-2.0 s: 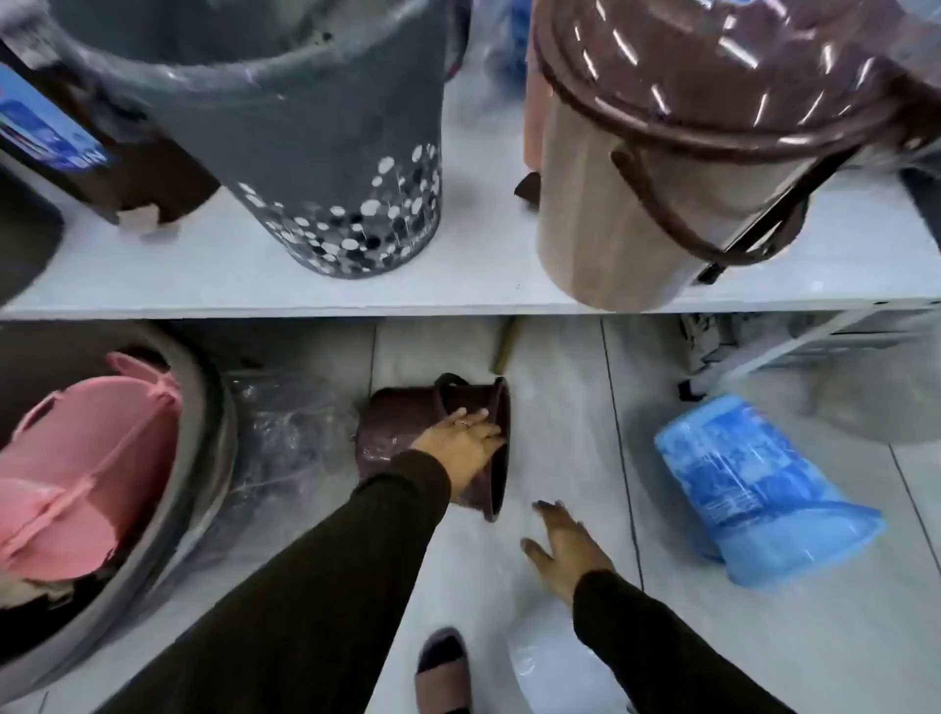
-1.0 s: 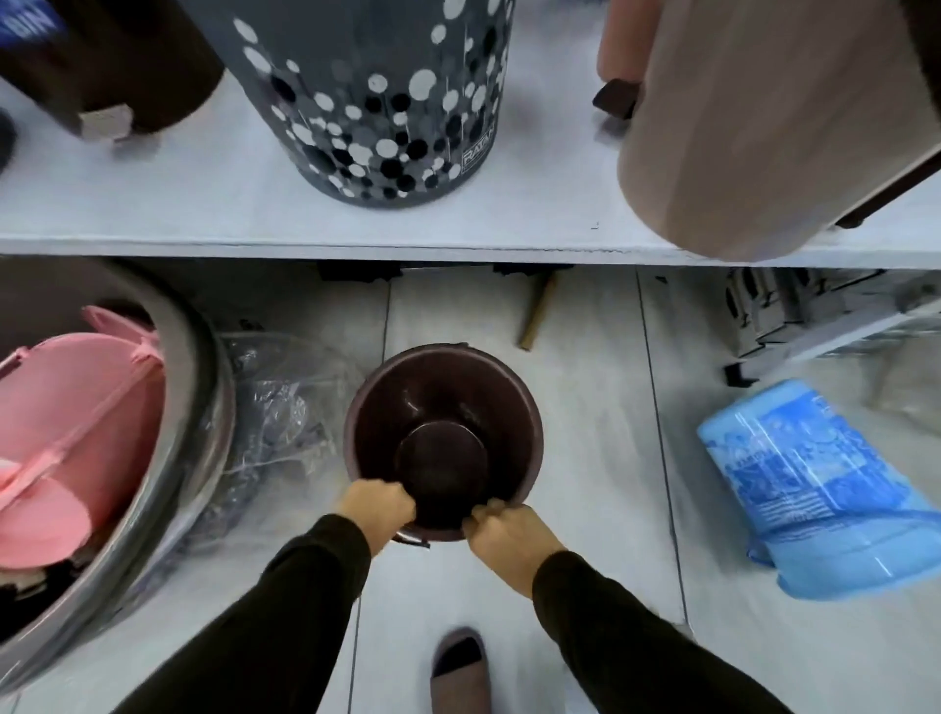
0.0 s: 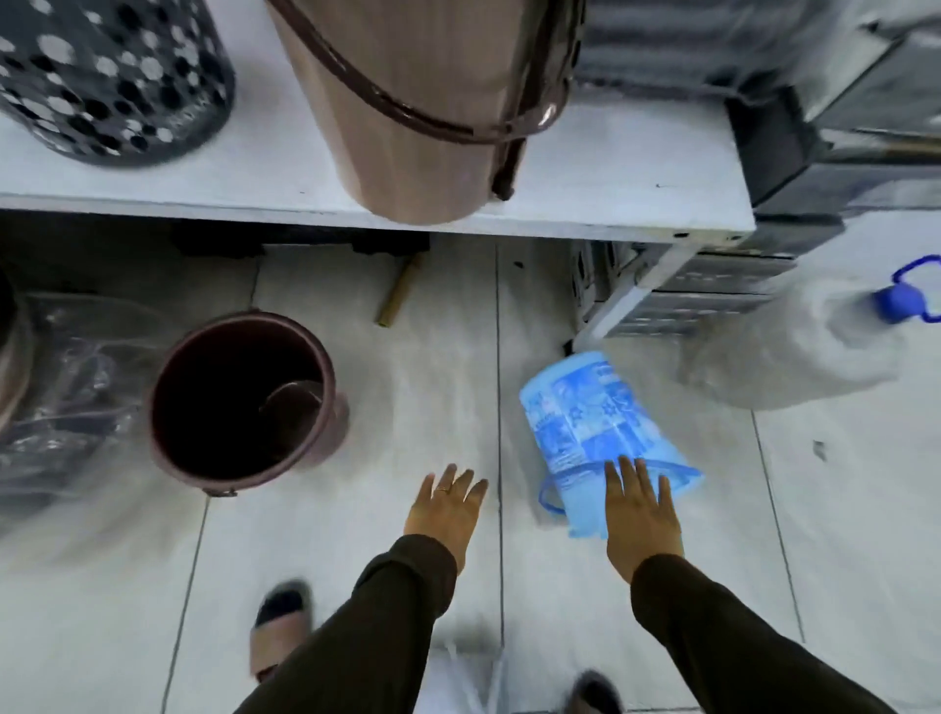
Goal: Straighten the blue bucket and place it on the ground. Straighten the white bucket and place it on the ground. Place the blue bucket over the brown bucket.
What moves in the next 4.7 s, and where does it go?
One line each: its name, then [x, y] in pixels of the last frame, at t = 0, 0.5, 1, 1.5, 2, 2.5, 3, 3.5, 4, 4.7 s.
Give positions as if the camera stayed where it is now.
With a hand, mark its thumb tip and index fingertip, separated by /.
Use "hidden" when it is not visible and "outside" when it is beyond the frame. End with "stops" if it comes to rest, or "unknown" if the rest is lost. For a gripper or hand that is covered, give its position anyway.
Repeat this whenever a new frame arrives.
blue patterned bucket: [600, 442] [594, 436] [598, 416] [586, 413] [586, 413] [586, 413] [586, 413] [586, 413] [589, 410] [432, 446]
small white bucket: [460, 682] [460, 682] [460, 682] [460, 682] [460, 682] [432, 687] [455, 614] [430, 627] stops
left hand: [447, 531]/[478, 470] [604, 525]/[591, 502] [547, 435]/[538, 434] [563, 496]/[527, 452] outside outside outside/[381, 701] [406, 663]/[382, 632] [556, 468]/[541, 460] [327, 523]/[279, 490]
right hand: [627, 518]/[616, 456] [672, 488]/[678, 463] [671, 462]/[691, 411] [672, 490]/[682, 434] outside/[574, 666] outside [501, 626]/[484, 586] [554, 561]/[548, 550] [621, 468]/[630, 464] [522, 501]/[517, 473]

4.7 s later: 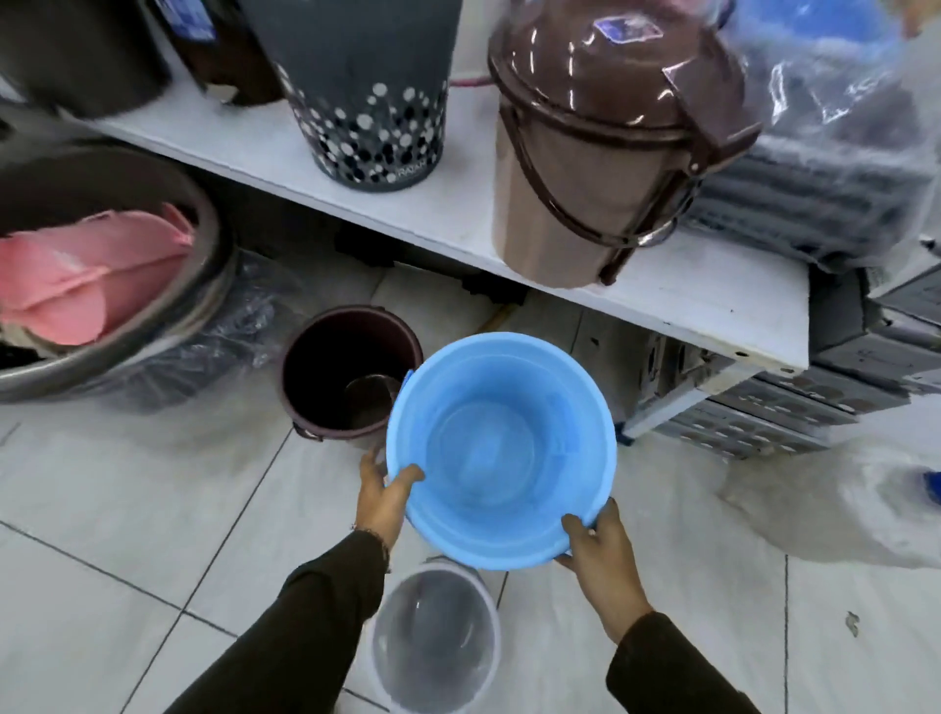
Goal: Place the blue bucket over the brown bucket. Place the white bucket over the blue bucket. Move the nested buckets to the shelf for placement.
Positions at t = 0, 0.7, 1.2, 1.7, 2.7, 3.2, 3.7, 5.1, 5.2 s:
brown plastic bucket: [348, 375] [348, 375] [348, 375] [348, 375] [348, 375] [348, 375] [334, 406] outside outside
blue patterned bucket: [501, 449] [318, 353] [316, 382] [309, 396] [309, 396] [309, 396] [331, 391] hidden hidden
small white bucket: [435, 639] [435, 639] [435, 639] [435, 639] [395, 411] [328, 379] [338, 395] hidden hidden
left hand: [412, 474]/[384, 440] [261, 408]/[241, 375] [270, 445]/[240, 418] [343, 602]/[333, 575] [337, 487]/[319, 460] [280, 411]/[260, 402] [301, 443]/[296, 445] unknown
right hand: [559, 512]/[562, 490] [353, 377]/[389, 336] [349, 444]/[390, 410] [431, 641]/[474, 590] [430, 487]/[475, 455] [352, 417]/[379, 394] [357, 434]/[386, 424] unknown

